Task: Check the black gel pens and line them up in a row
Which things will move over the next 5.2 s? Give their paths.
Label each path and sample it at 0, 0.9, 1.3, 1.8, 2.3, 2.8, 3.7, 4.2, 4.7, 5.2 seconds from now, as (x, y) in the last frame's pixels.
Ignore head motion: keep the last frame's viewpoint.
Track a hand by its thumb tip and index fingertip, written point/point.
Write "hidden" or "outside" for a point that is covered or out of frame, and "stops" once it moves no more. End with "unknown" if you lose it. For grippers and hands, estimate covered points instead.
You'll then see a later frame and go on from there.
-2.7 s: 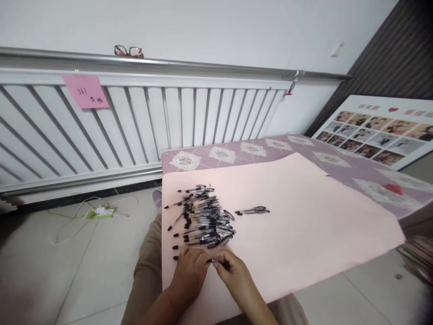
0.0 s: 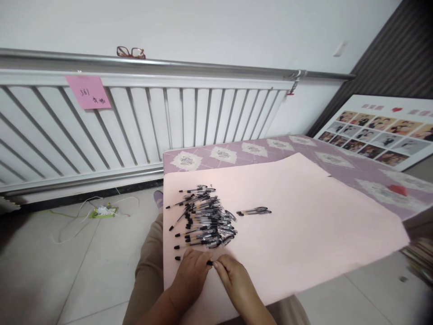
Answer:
right hand: (215, 261)/(216, 271) (217, 264)/(213, 264) (223, 263)/(221, 266) (220, 263)/(218, 261) (221, 261)/(220, 265) (224, 259)/(221, 253) (224, 257)/(226, 265) (223, 254)/(227, 270) (223, 254)/(228, 270) (224, 257)/(222, 261)

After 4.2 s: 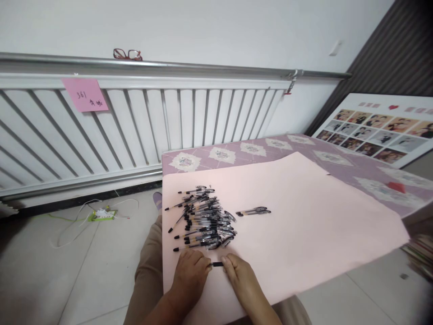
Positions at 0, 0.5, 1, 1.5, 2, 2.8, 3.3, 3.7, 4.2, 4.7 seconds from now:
clear pen cap with black clip: hidden hidden hidden hidden (226, 244) (230, 252) (234, 262) (224, 262) (220, 262) (226, 260)
right hand: (222, 255)/(227, 272) (223, 256)/(228, 272) (223, 259)/(222, 263) (222, 256)/(222, 265) (230, 246)/(224, 240) (232, 255)/(228, 251) (233, 262)/(228, 259) (225, 263)/(218, 261) (220, 263)/(214, 263) (227, 261)/(222, 261)

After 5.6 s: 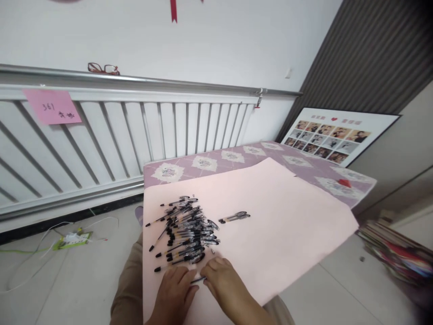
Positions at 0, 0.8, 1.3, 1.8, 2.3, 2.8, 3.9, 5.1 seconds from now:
black gel pen: (198, 280) (238, 224) (240, 223) (238, 222) stops
right hand: (206, 277)/(203, 276) (248, 225)/(242, 223) (250, 223)/(249, 212) (249, 221)/(246, 212) (251, 224)/(247, 218) (211, 256)/(205, 258) (204, 268)/(196, 264) (204, 260)/(198, 262)

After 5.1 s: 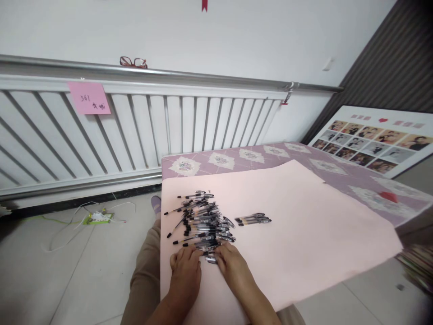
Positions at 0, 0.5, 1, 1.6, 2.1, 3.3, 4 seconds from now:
black gel pen: (194, 255) (196, 258) (196, 257) (196, 256) (197, 255) (200, 274) (201, 275)
left hand: (193, 261)/(203, 253) (194, 262)/(205, 258) (193, 261)/(201, 256) (198, 257)/(202, 256) (199, 256)/(201, 256) (204, 274)/(208, 272) (204, 276)/(209, 275)
right hand: (220, 256)/(214, 256) (227, 260)/(222, 262) (235, 250)/(229, 250) (231, 249)/(226, 251) (232, 250)/(226, 253) (224, 256)/(224, 257) (222, 261)/(221, 261)

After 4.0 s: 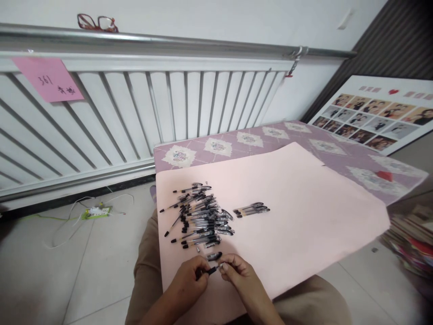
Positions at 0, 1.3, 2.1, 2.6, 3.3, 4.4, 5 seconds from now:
black gel pen: (201, 275) (202, 277) (205, 274) (205, 272) (205, 270) (205, 269) (185, 274)
left hand: (204, 276)/(209, 273) (209, 276)/(216, 279) (208, 273)/(211, 278) (207, 274)/(210, 277) (207, 272)/(210, 274) (205, 271)/(209, 272) (194, 272)/(200, 272)
right hand: (222, 263)/(220, 261) (222, 269)/(227, 282) (226, 272)/(222, 266) (226, 266)/(228, 276) (226, 266)/(228, 273) (226, 264)/(225, 270) (219, 257)/(213, 253)

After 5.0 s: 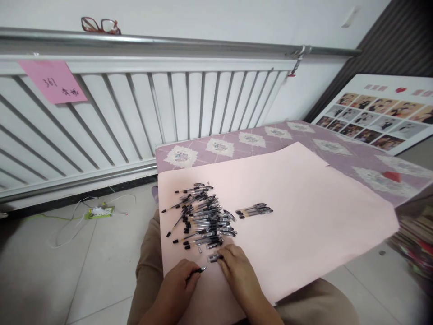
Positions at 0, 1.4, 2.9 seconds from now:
black gel pen: (187, 275) (210, 275) (216, 275)
clear pen cap with black clip: (216, 257) (231, 273) (232, 276)
left hand: (196, 273)/(202, 273) (205, 280)/(216, 271) (216, 275)/(218, 276)
right hand: (221, 258)/(215, 254) (228, 275)/(221, 273) (230, 278)/(226, 276)

